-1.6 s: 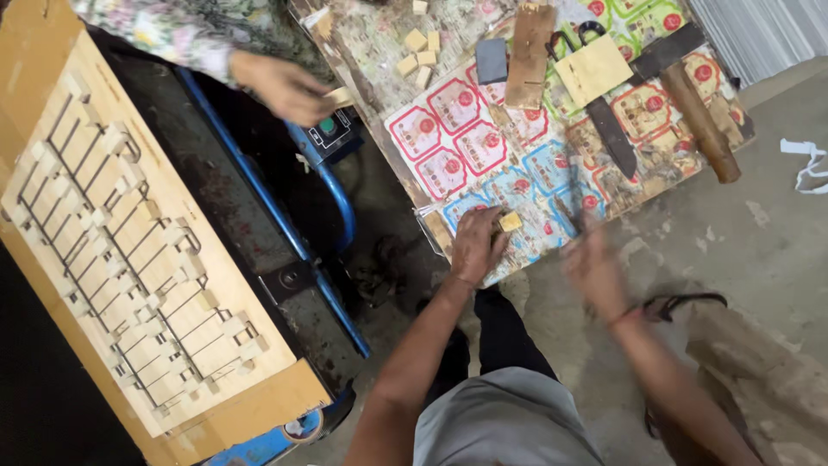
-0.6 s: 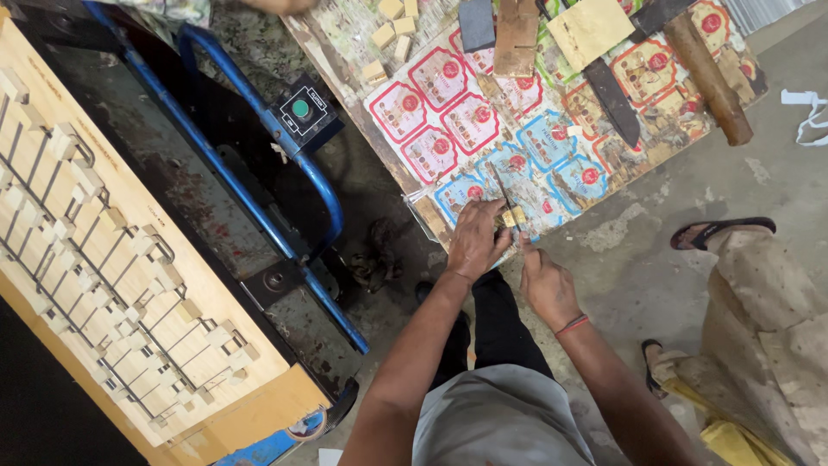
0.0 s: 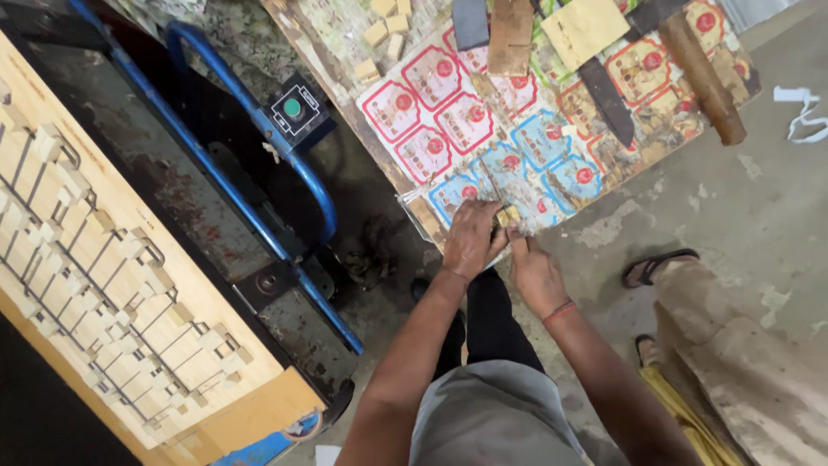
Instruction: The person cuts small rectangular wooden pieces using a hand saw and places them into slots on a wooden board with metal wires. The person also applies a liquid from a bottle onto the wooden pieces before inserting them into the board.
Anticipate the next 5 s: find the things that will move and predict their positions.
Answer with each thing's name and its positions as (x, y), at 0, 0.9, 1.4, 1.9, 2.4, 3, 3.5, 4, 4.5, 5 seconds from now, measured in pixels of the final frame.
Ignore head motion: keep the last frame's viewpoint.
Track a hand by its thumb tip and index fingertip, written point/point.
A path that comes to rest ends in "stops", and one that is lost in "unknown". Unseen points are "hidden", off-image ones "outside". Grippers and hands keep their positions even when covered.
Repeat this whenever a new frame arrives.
hand saw blade: (497, 197) (502, 202) (503, 211) (551, 140) stops
small wooden block: (506, 217) (506, 218) (499, 216) (463, 245) (337, 389) (197, 377) (174, 307) (209, 301) (228, 295) (174, 305)
small wooden block: hidden hidden (501, 179) (505, 170) (423, 240) (140, 279) outside (15, 103) (23, 101) (12, 110)
left hand: (506, 235)/(500, 208) (505, 234)/(505, 206) (499, 231)/(497, 201) (470, 264)/(443, 231) (341, 408)/(293, 410) (196, 392)/(153, 395) (173, 318)/(140, 317) (209, 308)/(186, 302) (224, 303)/(202, 294) (172, 309)/(142, 300)
right hand: (525, 263)/(520, 235) (526, 275)/(521, 250) (528, 256)/(519, 223) (521, 197)/(538, 165) (420, 240)/(416, 214) (143, 273)/(133, 256) outside (31, 106)/(14, 97) (47, 98)/(35, 99) (12, 116)/(3, 120)

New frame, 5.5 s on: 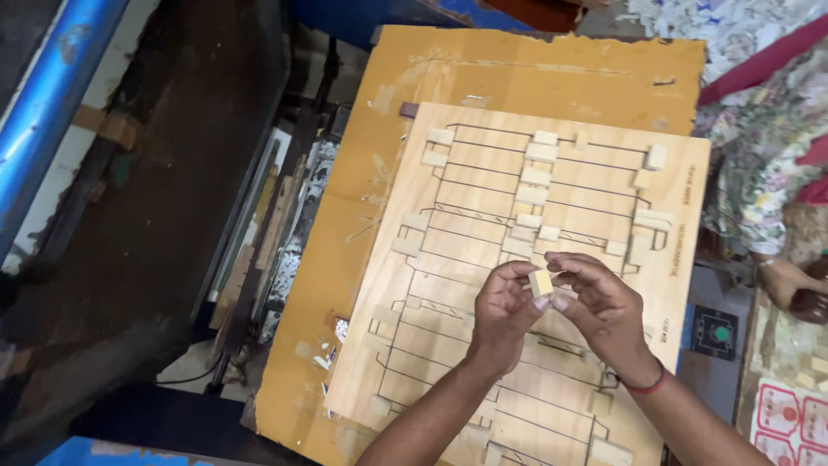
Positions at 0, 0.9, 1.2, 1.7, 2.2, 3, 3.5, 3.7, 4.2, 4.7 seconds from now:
small wooden block: (541, 282) (631, 155) (625, 150) (629, 141) (653, 161) (707, 206) stops
left hand: (545, 299)/(533, 267) (468, 361)/(458, 327) (467, 358)/(460, 329) (468, 353)/(459, 322) (469, 317)/(463, 285) (411, 460)/(386, 420) outside/(351, 461) outside outside outside
right hand: (567, 292)/(570, 256) (641, 183)/(632, 173) (627, 165)/(621, 156) (645, 181)/(637, 170) (800, 234)/(806, 199) outside (732, 441)/(722, 421) (750, 445)/(741, 425) (778, 464)/(776, 462) unknown

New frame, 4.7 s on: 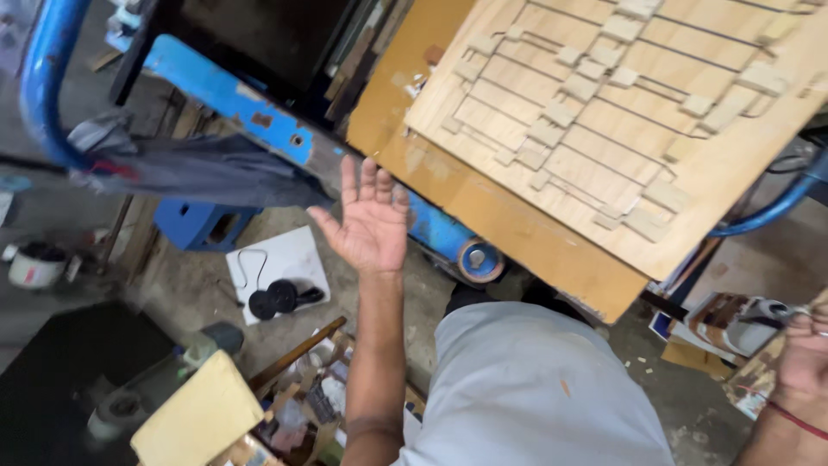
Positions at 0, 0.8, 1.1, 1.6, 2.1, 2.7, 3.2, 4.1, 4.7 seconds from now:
small wooden block: hidden hidden hidden hidden hidden (709, 254) (640, 258) (622, 303) (686, 252)
small wooden block: hidden hidden hidden hidden hidden (712, 261) (616, 207) (505, 183) (538, 231)
left hand: (306, 213)/(348, 161) (341, 177)/(392, 139) (353, 147)/(373, 149) (398, 153)/(411, 134) (463, 231)/(465, 218) (680, 273)/(692, 242) (619, 219)/(620, 184) (499, 195)/(494, 166) (536, 244)/(530, 214)

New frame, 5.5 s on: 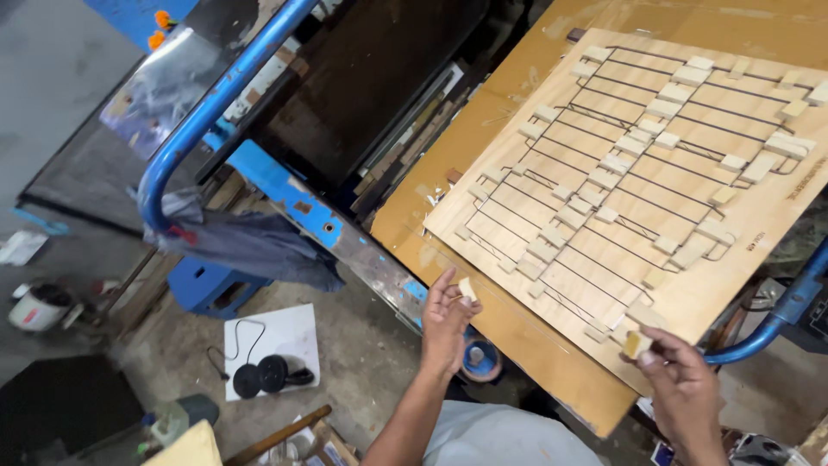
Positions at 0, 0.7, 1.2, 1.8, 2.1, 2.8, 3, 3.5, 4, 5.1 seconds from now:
small wooden block: (634, 344) (485, 227) (466, 211) (471, 215) (469, 217) (472, 212) hidden hidden hidden hidden
small wooden block: (466, 290) (420, 213) (453, 211) (466, 213) (462, 215) (467, 216) (468, 203) (478, 186) (524, 160) (524, 168)
left hand: (467, 298)/(460, 274) (420, 218)/(427, 204) (455, 221)/(460, 207) (469, 221)/(473, 204) (465, 222)/(471, 204) (469, 223)/(476, 205) (468, 212)/(475, 199) (474, 204)/(483, 182) (517, 168)/(525, 157) (517, 172)/(523, 166)
right hand: (626, 360)/(628, 335) (489, 235)/(499, 221) (464, 220)/(469, 208) (469, 227)/(467, 213) (473, 229)/(470, 215) (472, 228)/(472, 212) (477, 219)/(478, 204) (483, 193)/(489, 175) (517, 160)/(525, 152) (525, 178)/(522, 163)

